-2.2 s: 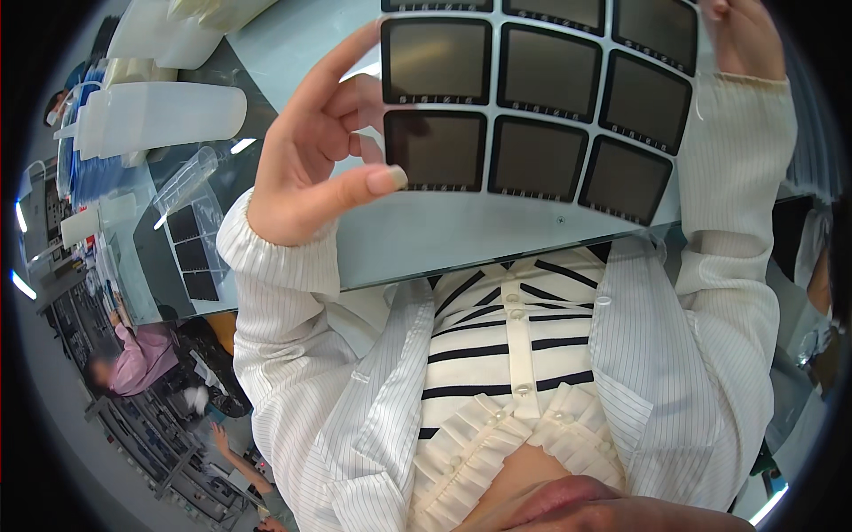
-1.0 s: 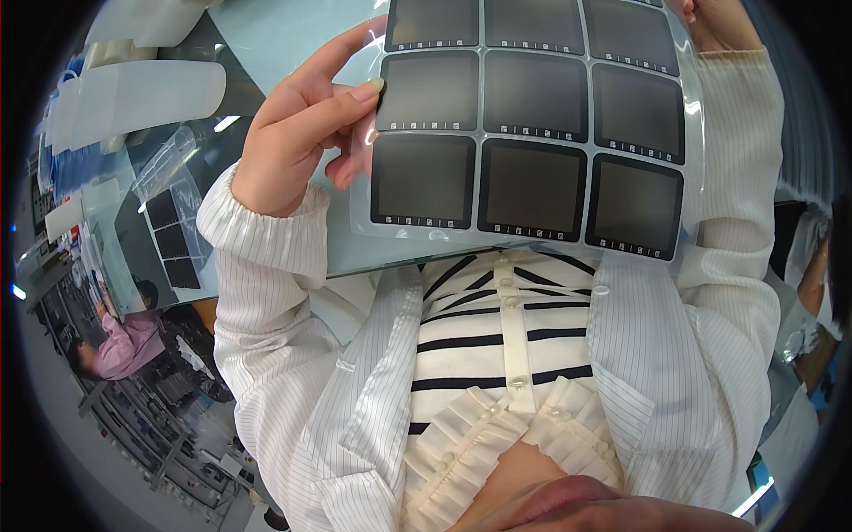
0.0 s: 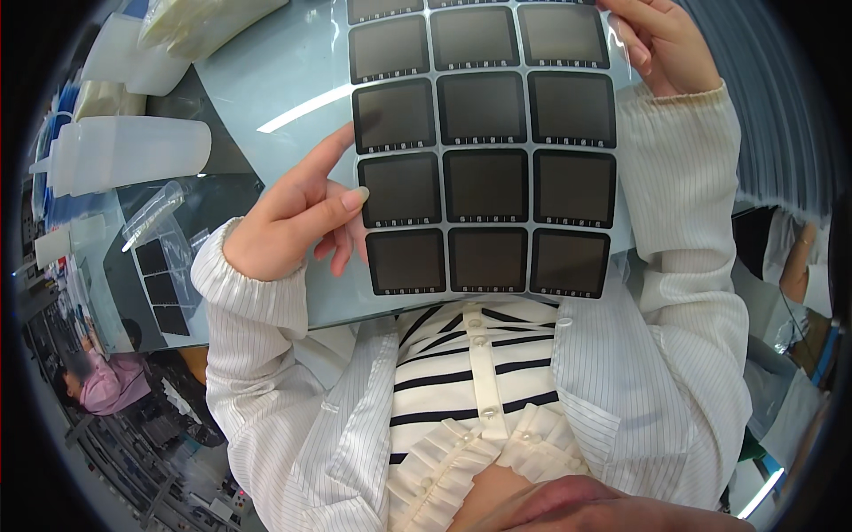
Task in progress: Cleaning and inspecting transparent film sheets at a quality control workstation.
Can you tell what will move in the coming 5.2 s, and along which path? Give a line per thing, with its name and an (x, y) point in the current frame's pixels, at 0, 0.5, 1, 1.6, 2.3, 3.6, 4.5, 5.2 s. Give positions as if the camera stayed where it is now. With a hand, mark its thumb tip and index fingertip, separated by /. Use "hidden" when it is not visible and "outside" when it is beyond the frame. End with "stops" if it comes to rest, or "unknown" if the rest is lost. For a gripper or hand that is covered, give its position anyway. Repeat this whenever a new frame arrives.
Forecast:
large clear film sheet with a grid of black panels: (481, 106) (465, 104) (457, 84) stops
crumpled white wiping cloth: hidden hidden (622, 14) (384, 184) (383, 179) (521, 119) (439, 105) (374, 190)
left hand: (351, 193)/(360, 129) (365, 182)/(359, 119) (337, 125)/(321, 67) (333, 87)/(329, 20) (329, 81)/(326, 21) (332, 88)/(334, 27) unknown
right hand: outside outside (635, 30)/(652, 7) (417, 165)/(402, 144) (410, 162)/(404, 138) (550, 128)/(553, 101) (453, 122)/(443, 94) (401, 195)/(387, 173)

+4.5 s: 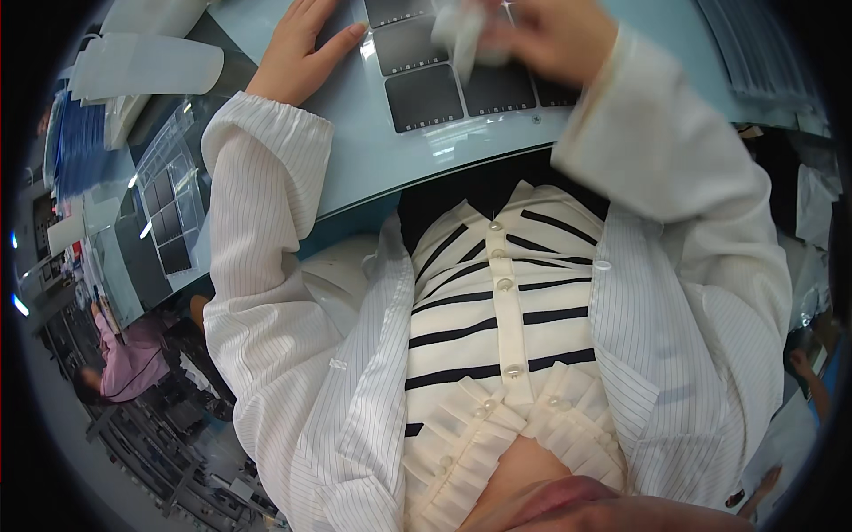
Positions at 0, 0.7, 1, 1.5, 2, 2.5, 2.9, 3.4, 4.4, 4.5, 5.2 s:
crumpled white wiping cloth: (465, 32) (394, 102) (382, 74) (367, 39) (421, 25) (483, 15) (540, 14) (521, 111) (458, 37) (447, 68) outside
right hand: (480, 47)/(468, 22) (427, 110)/(413, 87) outside (387, 34)/(378, 17) outside outside (541, 44)/(544, 21) (529, 112)/(522, 86) (526, 18)/outside (512, 55)/(488, 29) outside

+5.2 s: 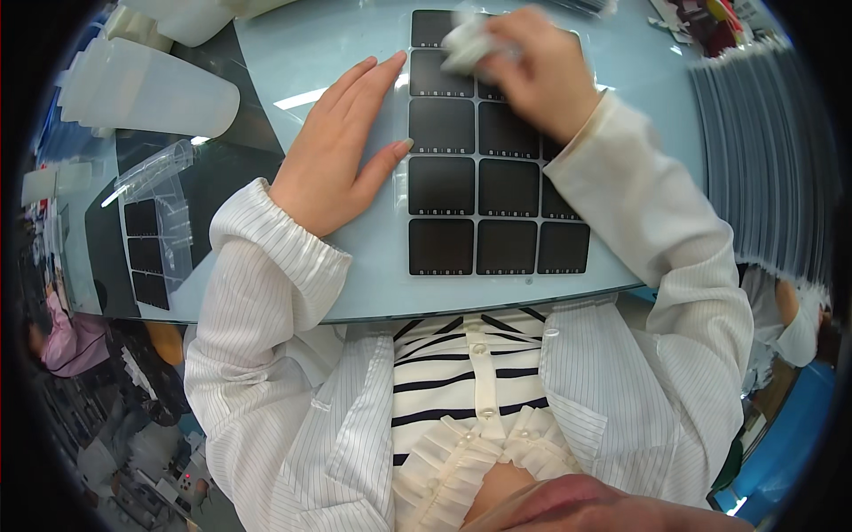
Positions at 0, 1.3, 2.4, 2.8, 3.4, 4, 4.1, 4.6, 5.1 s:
large clear film sheet with a grid of black panels: (507, 129) (507, 129) (512, 116) (529, 134) (526, 140) (595, 156) (588, 165) (539, 192) (556, 212)
crumpled white wiping cloth: (467, 44) (634, 85) (674, 110) stops
black-bordered dark film panel: (434, 28) (434, 28) hidden hidden (457, 34) (484, 60) (482, 62) (466, 74) (464, 79)
left hand: (397, 142)/(405, 59) (401, 120)/(410, 63) (394, 113)/(413, 57) (403, 131)/(410, 68) (399, 127)/(410, 69) (391, 116)/(396, 62) (388, 116)/(394, 63) (420, 168)/(426, 84) (425, 190)/(436, 100)
right hand: (493, 62)/(490, 40) (638, 93)/(642, 73) (601, 220)/(593, 183) (626, 247)/(616, 202) (555, 279)/(572, 219) (657, 270)/(685, 224) (641, 284)/(672, 234) (580, 347)/(604, 276) (671, 106)/(684, 92)

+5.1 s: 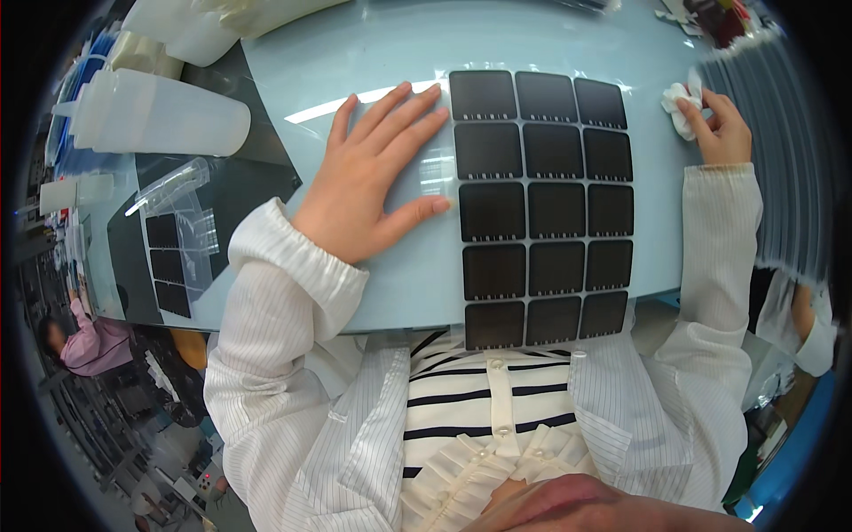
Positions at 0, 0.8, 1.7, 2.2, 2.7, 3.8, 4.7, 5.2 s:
large clear film sheet with a grid of black panels: (556, 210) (556, 210) (556, 210) (556, 210) (556, 210) (556, 210) (538, 200) (540, 213)
crumpled white wiping cloth: (683, 105) (494, 122) (492, 94) (479, 133) (449, 157) (642, 44) stops
black-bordered dark film panel: (482, 96) (482, 96) (482, 96) (482, 96) (482, 96) (477, 98) (464, 76) outside
left hand: (440, 203)/(446, 113) (454, 231)/(454, 135) (452, 224)/(449, 120) (447, 220)/(419, 84) (450, 225)/(432, 85) (408, 96)/(400, 80) (449, 125)/(457, 96) (447, 128)/(451, 84)
right hand: (686, 105)/(698, 88) (540, 130)/(518, 100) (525, 104)/(497, 82) (534, 103)/(493, 97) (505, 122)/(477, 110) (513, 122)/(507, 83) (465, 99)/(478, 65) outside

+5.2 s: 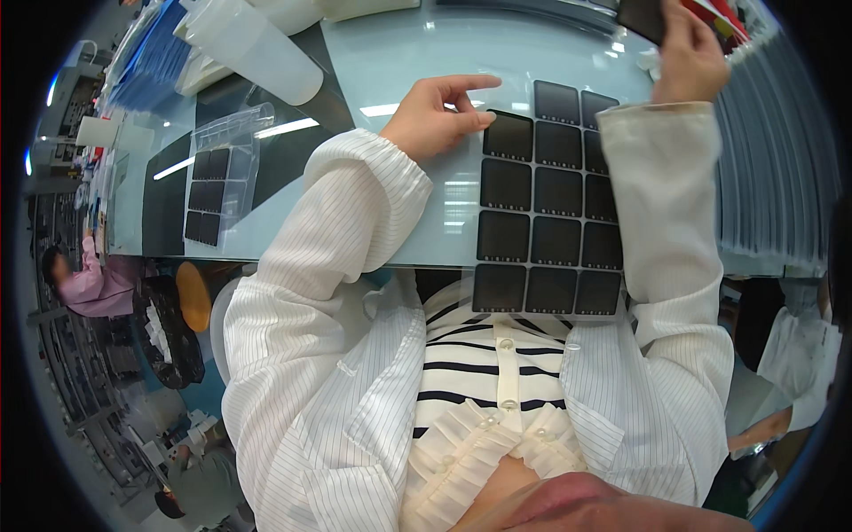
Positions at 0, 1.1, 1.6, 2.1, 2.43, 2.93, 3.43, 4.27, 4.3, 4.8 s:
large clear film sheet with a grid of black panels: (558, 190) (538, 168) stops
small clear film sheet with a few black panels: (213, 194) (213, 194) (213, 194) (218, 197) (223, 197) (196, 253) (313, 276) (180, 184) (181, 177) (220, 168)
black-bordered dark film panel: (204, 165) (204, 165) (203, 170) (203, 174) (207, 175) (158, 220) (300, 234) (530, 54) (528, 62) (484, 80)
left hand: (486, 116)/(491, 84) (180, 287)/(192, 282) (219, 251)/(222, 253) (217, 191)/(186, 194) (215, 194)/(199, 196) (191, 224)/(185, 203) (313, 266)/(313, 212) (168, 192)/(146, 149) (169, 187)/(150, 152) (218, 153)/(200, 124)
right hand: (646, 4)/(650, 7) (495, 98)/(482, 97) (511, 88)/(501, 90) (503, 102)/(495, 103) (494, 110)/(487, 112) (475, 134)/(462, 110) (336, 221)/(285, 146) (525, 88)/(520, 36) (525, 89)/(517, 40) (493, 97)/(492, 75)

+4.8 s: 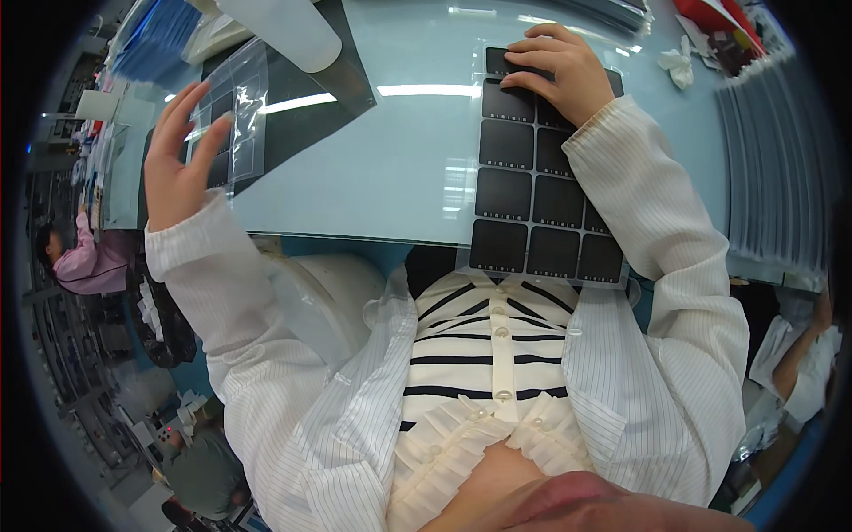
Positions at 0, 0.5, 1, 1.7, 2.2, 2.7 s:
left hand: (219, 117)/(203, 87) (462, 47)/(475, 26) (469, 62)/(493, 44) (470, 54)/(483, 27) (463, 49)/(488, 25) (490, 89)/(538, 67)
right hand: (511, 80)/(511, 57) (504, 78)/(507, 54) (590, 54)/(578, 31) (557, 294)/(544, 292) (597, 278)/(586, 290) (586, 279)/(580, 288)

